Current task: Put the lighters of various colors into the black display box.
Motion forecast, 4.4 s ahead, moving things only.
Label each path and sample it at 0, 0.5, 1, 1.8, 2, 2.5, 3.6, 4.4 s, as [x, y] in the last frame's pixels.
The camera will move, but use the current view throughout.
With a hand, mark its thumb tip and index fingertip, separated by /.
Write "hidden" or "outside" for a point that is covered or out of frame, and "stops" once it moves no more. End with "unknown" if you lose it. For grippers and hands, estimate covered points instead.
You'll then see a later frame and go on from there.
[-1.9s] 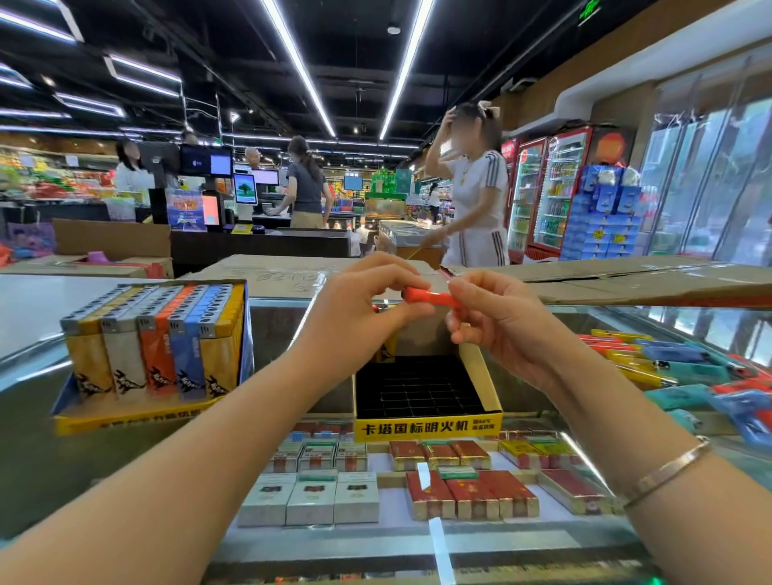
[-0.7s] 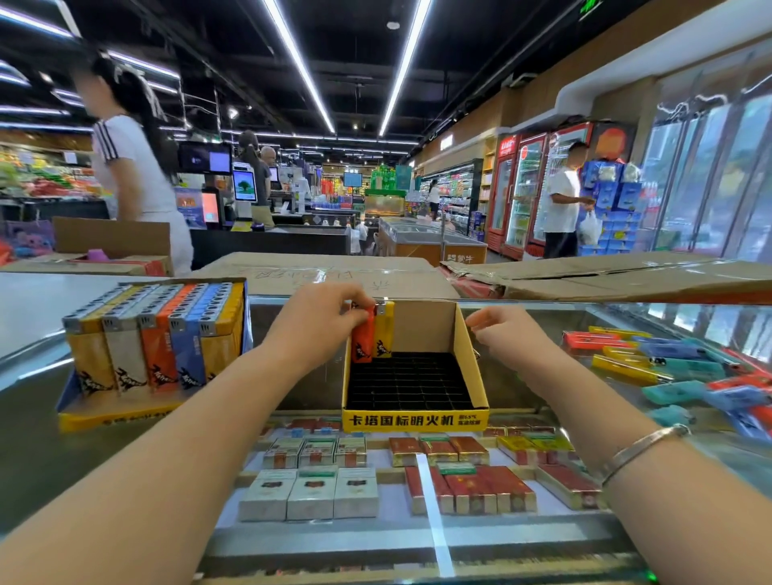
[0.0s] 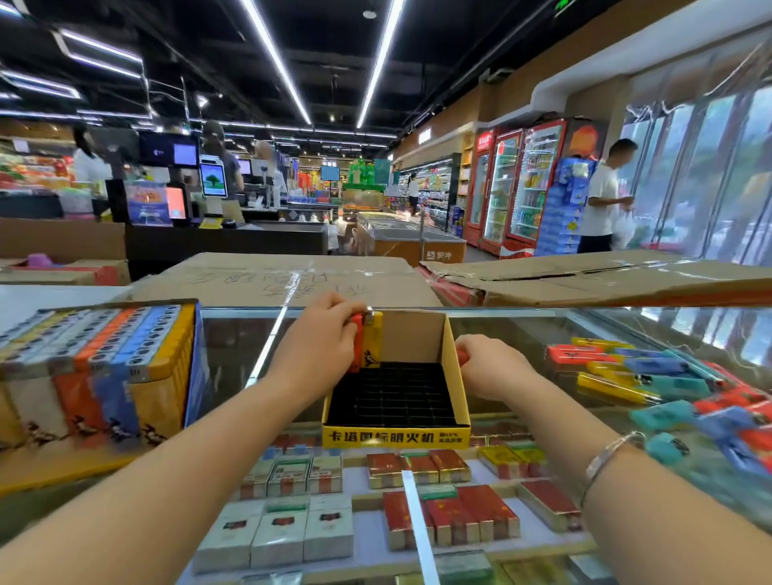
red lighter: [356, 343] [356, 344] [355, 345] [356, 343] [354, 345] [353, 345] [344, 356] [344, 356]
red lighter: [577, 356] [556, 351] [500, 348] [481, 350] [502, 329] [482, 346] [478, 284] [480, 307]
blue lighter: hidden hidden hidden hidden hidden hidden [425, 301] [361, 326]
red lighter: hidden hidden [497, 377] [497, 377] [497, 377] [489, 381] [446, 316] [463, 347]
yellow lighter: hidden hidden hidden hidden hidden hidden [488, 335] [490, 364]
left hand: [358, 315]/[368, 295] [359, 317]/[368, 298] [357, 320]/[367, 298] [359, 321]/[370, 300] [357, 319]/[369, 298] [357, 319]/[364, 297] [369, 321]/[366, 272] [359, 308]/[373, 286]
right hand: [449, 363]/[446, 361] [563, 362]/[577, 356] [511, 356]/[505, 338] [481, 353]/[496, 351] [502, 339]/[512, 335] [473, 386]/[480, 377] [431, 331]/[426, 301] [443, 328]/[445, 312]

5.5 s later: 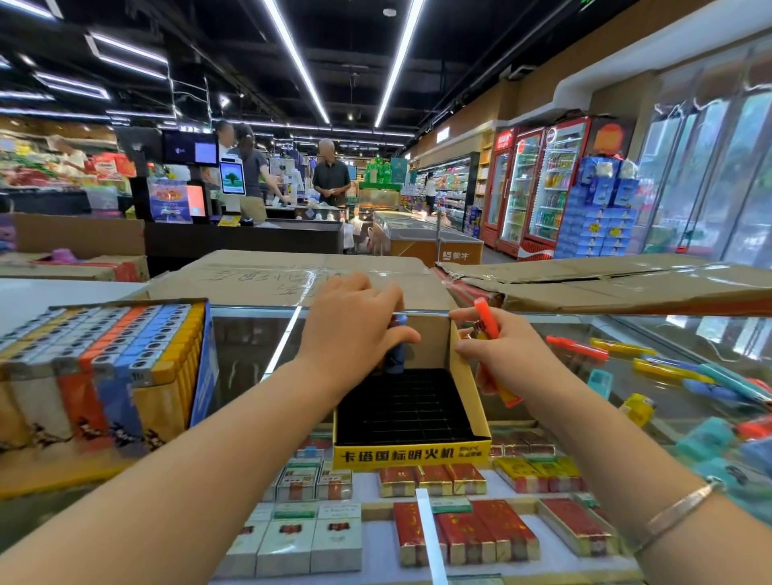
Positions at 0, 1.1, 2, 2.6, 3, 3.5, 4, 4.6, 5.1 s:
red lighter: [487, 320] [519, 289] [490, 320] [482, 324] [543, 282] [511, 290] [495, 291] [514, 305] [485, 321]
red lighter: [486, 375] [473, 338] [376, 344] [360, 360] [361, 360] [363, 375] stops
yellow lighter: [503, 384] [504, 354] [514, 391] [516, 398] [508, 340] [455, 327] [430, 340] [390, 324] [384, 358]
left hand: [426, 330]/[396, 309] [423, 309]/[430, 278] [387, 310]/[400, 298] [377, 338]/[383, 332] [380, 345]/[393, 324] [434, 337]/[430, 292] [443, 341]/[442, 276] [405, 317]/[410, 274] [396, 326]/[409, 312]
right hand: [452, 341]/[444, 314] [457, 331]/[447, 294] [451, 334]/[457, 329] [453, 342]/[451, 328] [502, 322]/[489, 294] [454, 313]/[453, 284] [443, 300]/[435, 297] [476, 296]/[472, 319] [455, 323]/[457, 336]

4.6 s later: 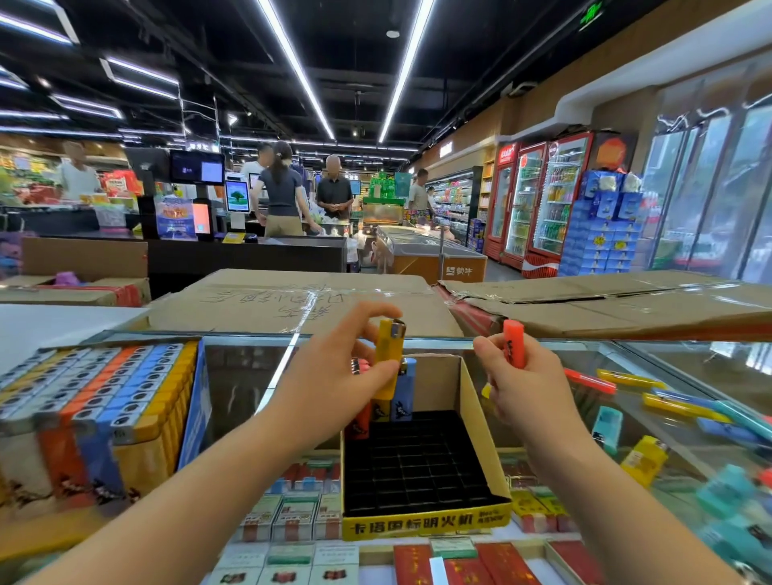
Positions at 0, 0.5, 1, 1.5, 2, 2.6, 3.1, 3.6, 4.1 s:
red lighter: [515, 345] [486, 360] [480, 364] [483, 363] [481, 362] [436, 363] [414, 375] [385, 368] [380, 388]
yellow lighter: [388, 358] [382, 392] [382, 383] [387, 391] [382, 395] [463, 367] stops
left hand: [401, 359]/[406, 317] [393, 367]/[406, 354] [386, 352]/[390, 351] [397, 367]/[405, 356] [387, 365]/[399, 361] [431, 372]/[431, 328] [423, 383]/[432, 348] [397, 355]/[395, 324] [385, 371]/[390, 351]
right hand: [476, 335]/[472, 359] [454, 361]/[457, 376] [450, 373]/[451, 372] [453, 368]/[450, 370] [452, 370]/[451, 370] [443, 393]/[437, 368] [426, 380]/[432, 350] [462, 383]/[439, 347] [467, 386]/[443, 356]

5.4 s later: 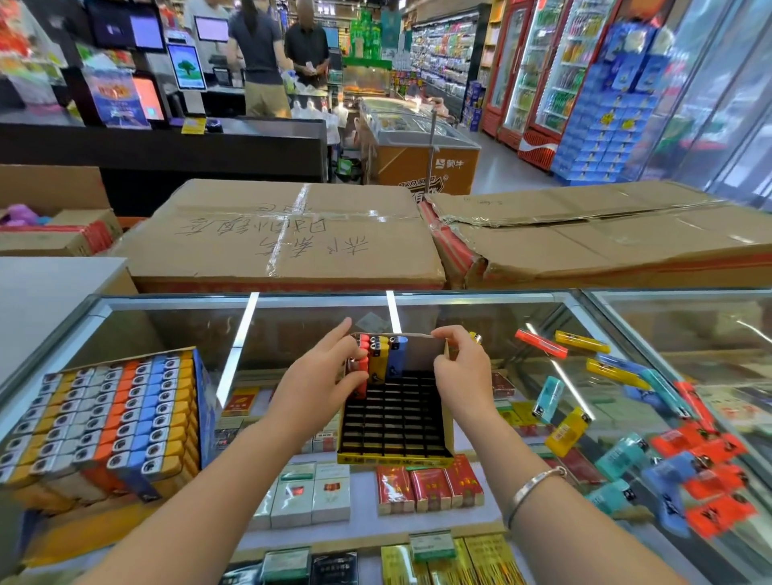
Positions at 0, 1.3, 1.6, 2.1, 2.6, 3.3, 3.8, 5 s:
yellow display box with black slotted tray: [396, 403] [452, 386] [459, 383] [460, 382] [451, 383] [418, 400] stops
red lighter: [361, 374] [413, 354] [413, 354] [413, 354] [413, 354] [413, 354] [413, 354] hidden
red lighter: [542, 344] [542, 344] [525, 339] hidden hidden [456, 367] [456, 370] [476, 356]
yellow lighter: [581, 343] [581, 343] [581, 343] [561, 338] [529, 307] [440, 328] [401, 333] [395, 361]
yellow lighter: [474, 339] hidden hidden hidden hidden [465, 362] [466, 357] [490, 362]
left hand: [365, 373]/[365, 365] [432, 356]/[414, 308] [437, 351]/[421, 304] [436, 349]/[421, 304] [424, 353]/[408, 307] [403, 364]/[382, 309] [389, 318]/[401, 303] [387, 366]/[397, 346]
right hand: [439, 351]/[426, 335] [563, 349]/[561, 340] [538, 346]/[524, 331] [574, 342]/[566, 340] [530, 312]/[530, 304] [443, 320]/[443, 326] [442, 323]/[439, 325] [469, 340]/[470, 327]

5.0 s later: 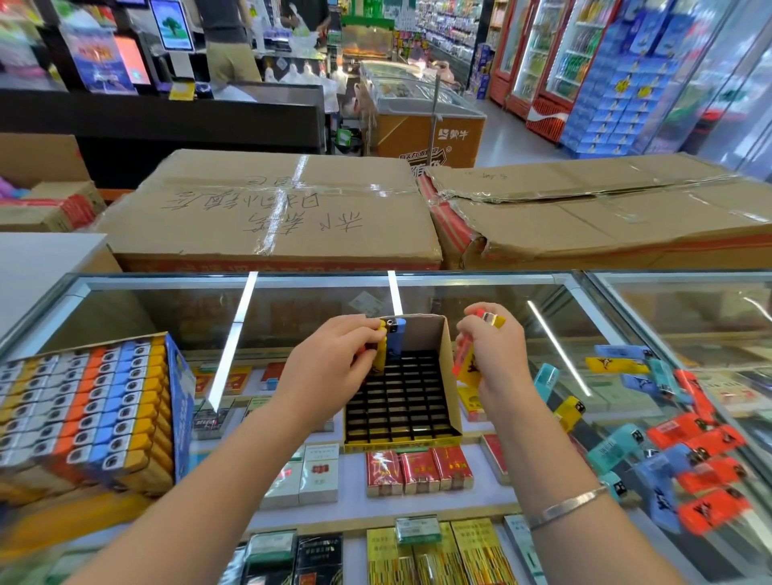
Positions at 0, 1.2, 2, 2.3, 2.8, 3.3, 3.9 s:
yellow display box with black slotted tray: [401, 384] [399, 386] [401, 384] [401, 384] [400, 385] [404, 412] [401, 385]
red lighter: [466, 344] [373, 331] [363, 367] [362, 368] [360, 368] [361, 371] [363, 374]
yellow lighter: [480, 350] [466, 339] [466, 339] [468, 340] [472, 337] [420, 350] [376, 333]
left hand: [372, 353]/[383, 331] [382, 339]/[380, 331] [358, 379]/[361, 350] [355, 367]/[357, 347] [351, 369]/[353, 345] [419, 367]/[410, 328] [381, 338]/[388, 303]
right hand: [459, 326]/[461, 313] [440, 300]/[433, 296] [442, 324]/[438, 309] [442, 325]/[437, 312] [449, 315]/[439, 321] [423, 294]/[423, 336] [441, 325]/[437, 313]

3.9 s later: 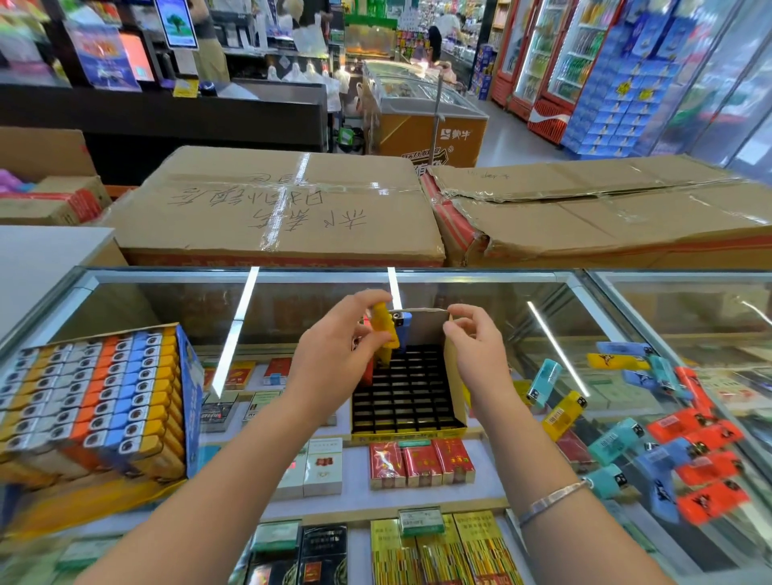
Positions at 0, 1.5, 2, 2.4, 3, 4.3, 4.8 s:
yellow display box with black slotted tray: [407, 379] [413, 379] [444, 379] [421, 381] [434, 383] [454, 402] [447, 394]
yellow lighter: [384, 326] [392, 349] [402, 354] [409, 359] hidden hidden hidden
teal lighter: [543, 382] [543, 382] [543, 382] [543, 382] [543, 383] [472, 363] [467, 327]
yellow lighter: [563, 415] [563, 415] [563, 415] [563, 415] hidden [534, 406] [536, 387]
teal lighter: [614, 441] [614, 441] [614, 441] hidden hidden hidden [529, 334]
left hand: [388, 330]/[396, 296] [386, 357]/[396, 320] [460, 366]/[476, 340] [535, 387]/[548, 370] [431, 346]/[432, 305] [456, 366]/[462, 347] [467, 327]/[474, 298]
right hand: [447, 320]/[443, 308] [465, 334]/[468, 303] [629, 426]/[637, 428] [592, 410]/[610, 406] [533, 402]/[554, 376] [469, 337]/[451, 359] [498, 336]/[491, 324]

